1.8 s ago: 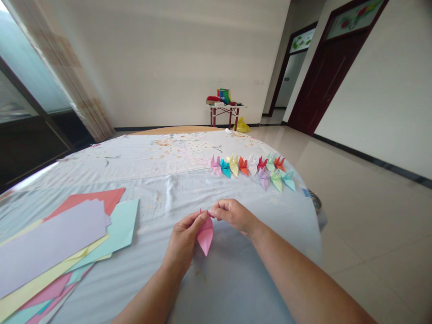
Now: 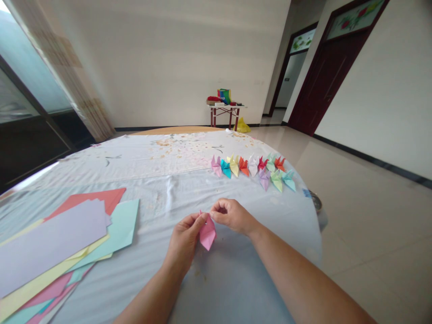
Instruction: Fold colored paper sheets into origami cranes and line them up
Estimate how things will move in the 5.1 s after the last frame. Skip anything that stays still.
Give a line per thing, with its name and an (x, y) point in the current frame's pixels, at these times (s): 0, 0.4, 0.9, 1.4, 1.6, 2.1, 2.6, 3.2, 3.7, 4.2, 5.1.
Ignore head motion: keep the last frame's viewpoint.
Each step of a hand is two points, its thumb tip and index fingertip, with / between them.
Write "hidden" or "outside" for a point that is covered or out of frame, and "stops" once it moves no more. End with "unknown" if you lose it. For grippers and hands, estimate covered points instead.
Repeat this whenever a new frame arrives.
pink origami crane: (207, 232) (205, 233) (207, 232) (209, 225) (209, 226) (206, 225) (208, 215) (202, 214) (207, 212) (211, 214) (213, 216)
left hand: (207, 215)/(209, 219) (207, 216)/(207, 220) (202, 213)/(206, 212) (208, 217)/(211, 218) (209, 217)/(211, 220) (207, 215)/(208, 215) (208, 216)/(208, 218) (202, 212)/(200, 210) (207, 215)/(203, 210) (209, 215)/(210, 219) (211, 219)/(214, 229)
right hand: (211, 215)/(212, 216) (209, 218)/(211, 218) (207, 217)/(208, 220) (212, 206)/(210, 210) (213, 204)/(212, 211) (210, 208)/(210, 215) (210, 207)/(213, 212) (209, 213)/(207, 210) (213, 202)/(214, 213) (215, 201)/(219, 209) (219, 197)/(223, 206)

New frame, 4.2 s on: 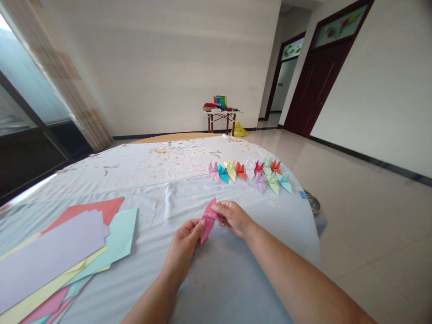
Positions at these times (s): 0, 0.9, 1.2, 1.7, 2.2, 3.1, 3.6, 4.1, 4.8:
pink origami crane: (209, 220) (211, 222) (211, 221) (212, 218) (212, 218) (206, 212) (201, 213) (242, 181) (251, 184)
left hand: (207, 221)/(209, 225) (209, 225)/(212, 235) (211, 225)/(213, 234) (214, 226)/(213, 239) (214, 227)/(212, 240) (206, 222)/(208, 224) (205, 220)/(207, 218) (206, 221)/(209, 220) (208, 222)/(210, 221)
right hand: (212, 206)/(217, 215) (216, 202)/(221, 211) (213, 205)/(219, 216) (213, 206)/(221, 215) (215, 204)/(221, 213) (218, 198)/(217, 208) (210, 211)/(208, 208) (246, 181)/(245, 180) (256, 181)/(253, 179)

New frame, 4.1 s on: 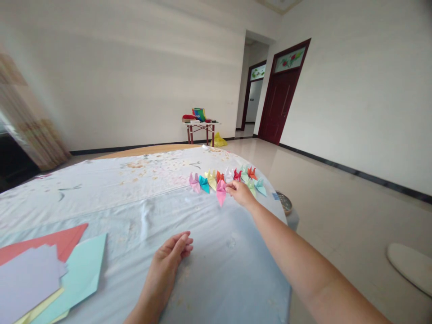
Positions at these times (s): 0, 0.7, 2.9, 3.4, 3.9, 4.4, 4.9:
pink origami crane: (221, 191) (231, 192) stops
mint green paper sheet: (81, 272) (81, 272) hidden (84, 273) (88, 273) (90, 264) (152, 250)
right hand: (225, 190)/(224, 189) (235, 189)/(233, 188) (198, 225)/(192, 224) (196, 230)/(191, 230) (195, 229)/(190, 229) (195, 227)/(190, 227) (196, 233)/(188, 221)

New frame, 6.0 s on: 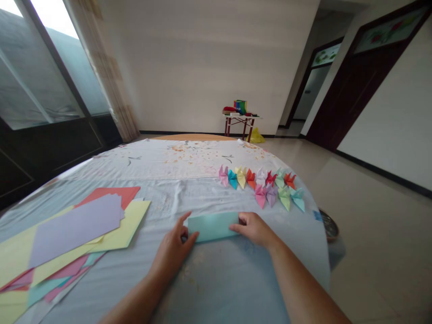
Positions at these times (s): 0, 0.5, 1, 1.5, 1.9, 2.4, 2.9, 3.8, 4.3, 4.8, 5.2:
mint green paper sheet: (214, 226) (215, 228) (216, 230) (216, 230) (216, 230) (216, 229) (216, 229) (214, 226) (214, 230) (207, 232) (209, 225)
left hand: (196, 232)/(192, 217) (198, 239)/(203, 223) (201, 251)/(203, 235) (204, 248)/(203, 232) (204, 247)/(204, 231) (204, 239)/(205, 232) (203, 238)/(204, 232) (203, 239)/(204, 231) (204, 240)/(204, 232) (191, 241)/(196, 233) (215, 242)/(220, 235)
right hand: (230, 228)/(240, 231) (232, 227)/(232, 210) (232, 228)/(232, 212) (233, 227)/(233, 214) (233, 227)/(233, 214) (233, 228)/(234, 214) (235, 230)/(235, 211) (209, 276)/(209, 238) (228, 230)/(233, 232) (216, 227)/(220, 227) (216, 227)/(220, 227)

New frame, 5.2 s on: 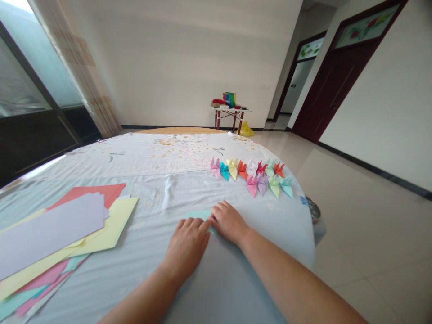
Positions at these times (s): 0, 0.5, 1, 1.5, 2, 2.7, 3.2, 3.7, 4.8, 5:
mint green paper sheet: (202, 217) (211, 221) (204, 213) (204, 211) (205, 212) (203, 215) stops
left hand: (208, 233)/(213, 226) (200, 231)/(205, 226) (195, 225)/(201, 218) (198, 225)/(203, 226) (195, 224)/(196, 212) (201, 226)/(202, 229) (200, 225)/(202, 227) (200, 228)/(200, 226) (199, 230)/(200, 225) (199, 229)/(199, 223)
right hand: (209, 218)/(213, 218) (217, 215)/(217, 211) (209, 205)/(209, 201) (213, 221)/(210, 220) (211, 215)/(211, 205) (212, 217)/(209, 200) (213, 218)/(209, 200) (211, 218)/(211, 199) (211, 229)/(211, 201) (219, 221)/(216, 200)

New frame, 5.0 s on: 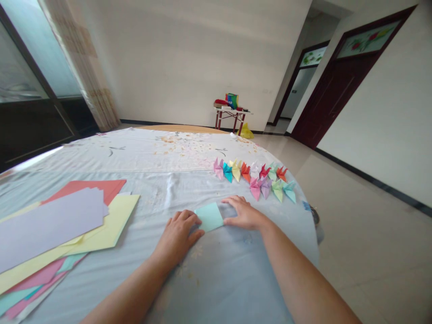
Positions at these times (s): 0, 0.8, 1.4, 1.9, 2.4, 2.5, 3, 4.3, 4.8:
left hand: (202, 231)/(203, 224) (204, 226)/(205, 207) (209, 233)/(212, 226) (212, 235)/(211, 243) (214, 244)/(216, 228) (214, 244)/(216, 229) (214, 244)/(215, 231) (213, 233)/(213, 235) (209, 228)/(211, 229)
right hand: (223, 223)/(220, 201) (214, 215)/(210, 206) (221, 226)/(213, 221) (223, 218)/(221, 218) (216, 214)/(216, 212) (215, 214)/(216, 212) (214, 215)/(216, 213) (214, 215)/(216, 212) (214, 216)/(217, 207)

